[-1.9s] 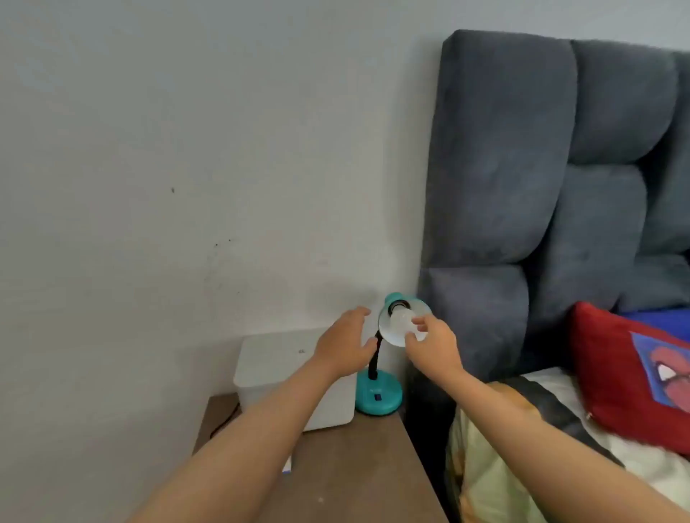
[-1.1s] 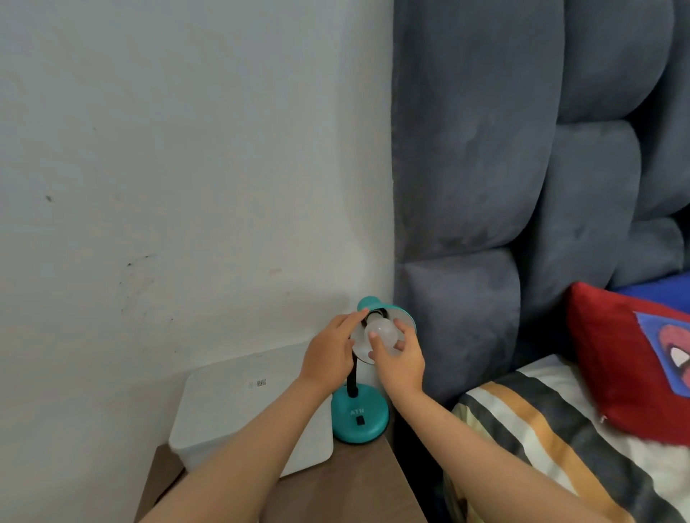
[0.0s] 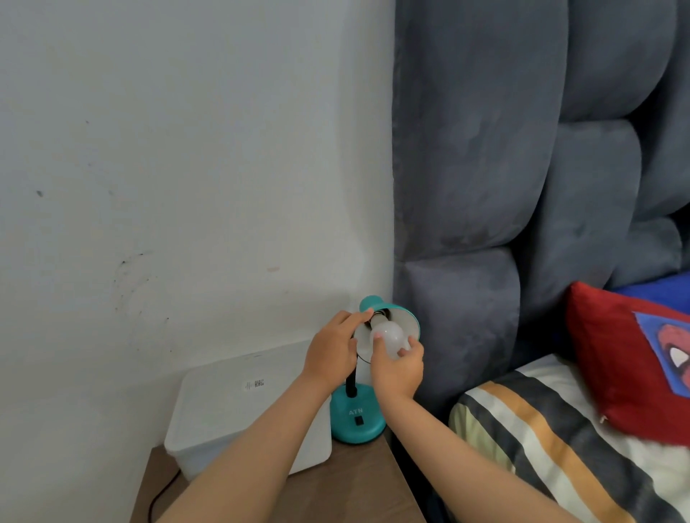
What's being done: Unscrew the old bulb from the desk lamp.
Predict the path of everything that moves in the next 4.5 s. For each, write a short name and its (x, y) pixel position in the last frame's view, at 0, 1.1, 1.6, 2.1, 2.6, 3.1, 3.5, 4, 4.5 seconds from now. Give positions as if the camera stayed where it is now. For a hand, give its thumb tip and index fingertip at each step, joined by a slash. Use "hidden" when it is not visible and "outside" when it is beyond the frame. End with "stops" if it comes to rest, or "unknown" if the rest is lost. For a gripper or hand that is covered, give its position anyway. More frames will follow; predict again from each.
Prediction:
right hand: (377, 333)/(409, 334) (373, 341)/(399, 323) (379, 336)/(402, 322) (373, 344)/(403, 326) (375, 343)/(399, 325) (373, 349)/(401, 320) (380, 331)/(404, 338) (381, 329)/(407, 334) (380, 354)/(395, 326)

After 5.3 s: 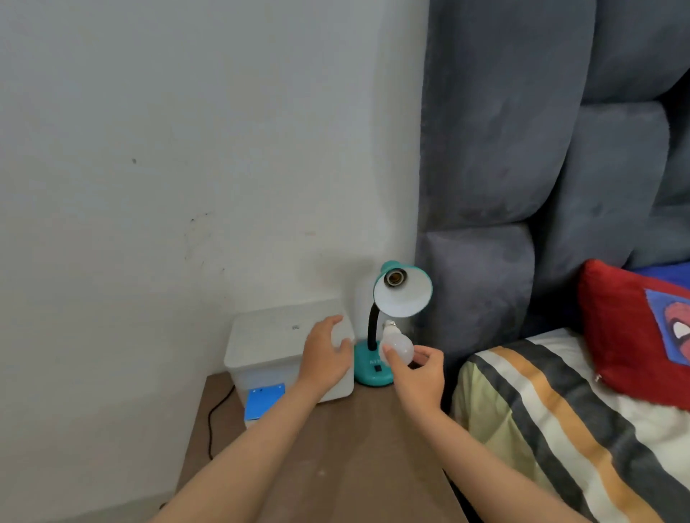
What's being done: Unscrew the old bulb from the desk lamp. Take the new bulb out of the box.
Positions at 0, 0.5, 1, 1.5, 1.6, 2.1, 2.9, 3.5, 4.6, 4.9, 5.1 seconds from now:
white light bulb: (396, 344) (320, 422) (307, 425) (309, 436) stops
white light bulb: hidden hidden hidden hidden hidden (261, 416) (262, 412) (272, 392) (295, 409) (302, 414) (331, 394)
blue and white bulb carton: (264, 404) (264, 404) (268, 415) (267, 416) (269, 416) (262, 424) (263, 429) (263, 429) (261, 429) (263, 427) (259, 403)
left hand: (346, 340)/(340, 316) (263, 416)/(247, 395) (268, 415)/(253, 398) (268, 415)/(252, 405) (268, 417)/(252, 405) (264, 427)/(253, 397) (262, 438)/(251, 387) (262, 432)/(247, 387) (260, 432)/(256, 406) (261, 429)/(249, 398) (267, 410)/(251, 383)
right hand: (387, 347)/(411, 346) (311, 419)/(332, 414) (296, 421)/(317, 423) (285, 414)/(295, 395) (281, 416)/(289, 399) (275, 423)/(275, 388) (252, 424)/(268, 401) (267, 397)/(275, 374) (264, 415)/(273, 410) (294, 422)/(294, 394) (325, 388)/(331, 367)

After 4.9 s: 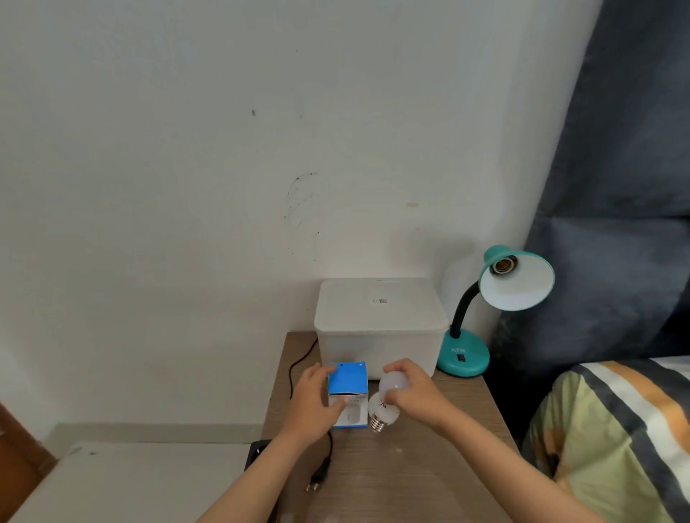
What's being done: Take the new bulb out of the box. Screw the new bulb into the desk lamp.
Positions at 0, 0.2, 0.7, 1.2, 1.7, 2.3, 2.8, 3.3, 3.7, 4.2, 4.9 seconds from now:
white light bulb: (391, 390) (430, 379) (549, 305) (528, 283) (520, 281) stops
blue and white bulb carton: (348, 394) (347, 370) stops
left hand: (347, 395)/(335, 363) (357, 379)/(342, 350) (470, 309)/(466, 282) (485, 276)/(500, 255) (480, 275)/(500, 257) (480, 276)/(501, 259) (481, 276)/(503, 260) (481, 277)/(503, 261) stops
right hand: (383, 397)/(382, 369) (423, 371)/(429, 350) (528, 316)/(560, 292) (505, 293)/(535, 272) (499, 287)/(518, 270) (500, 291)/(530, 276) (505, 285)/(535, 273) (500, 288)/(534, 272) (502, 290)/(534, 270) (501, 290)/(532, 271) (509, 280)/(536, 281)

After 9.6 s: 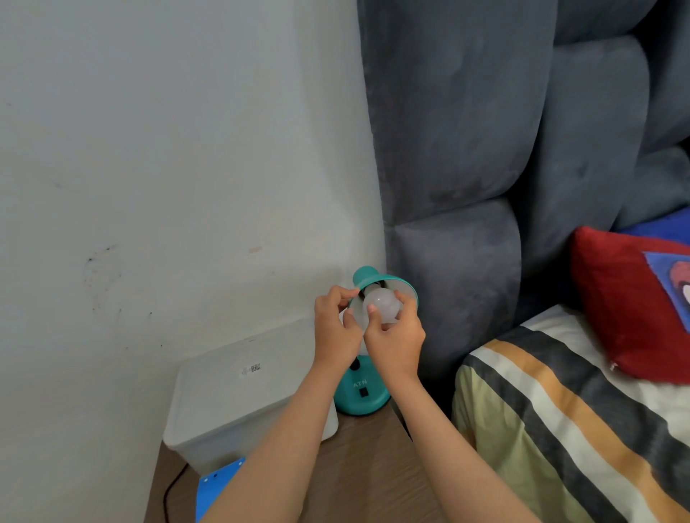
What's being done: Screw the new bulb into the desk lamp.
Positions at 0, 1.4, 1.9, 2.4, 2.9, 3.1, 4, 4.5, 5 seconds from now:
right hand: (372, 304)/(395, 290) (370, 320)/(388, 291) (363, 323)/(397, 288) (369, 325)/(379, 292) (379, 326)/(383, 291) (374, 325)/(383, 292) (375, 331)/(384, 292) (365, 320)/(381, 292) (373, 324)/(389, 294)

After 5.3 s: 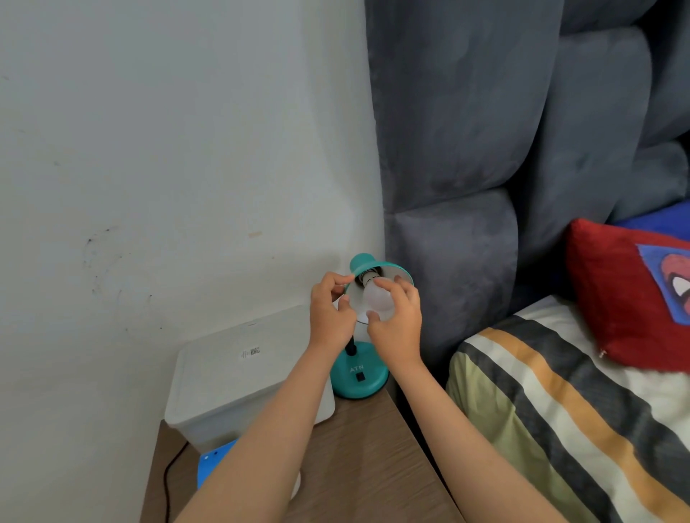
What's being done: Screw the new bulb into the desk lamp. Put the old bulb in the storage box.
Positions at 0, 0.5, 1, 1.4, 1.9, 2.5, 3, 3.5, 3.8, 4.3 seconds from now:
left hand: (343, 298)/(354, 282) (343, 298)/(354, 283) (345, 298)/(356, 284) (343, 298)/(355, 285) (343, 298)/(355, 283) (343, 298)/(355, 283) (341, 296)/(353, 281) (345, 296)/(355, 282) (327, 307)/(326, 292) (230, 401)/(184, 377)
right hand: (371, 313)/(374, 282) (369, 294)/(393, 283) (371, 295)/(396, 287) (378, 289)/(394, 296) (370, 287)/(393, 286) (369, 298)/(393, 281) (363, 297)/(392, 277) (367, 297)/(390, 277) (369, 315)/(380, 294) (267, 390)/(299, 328)

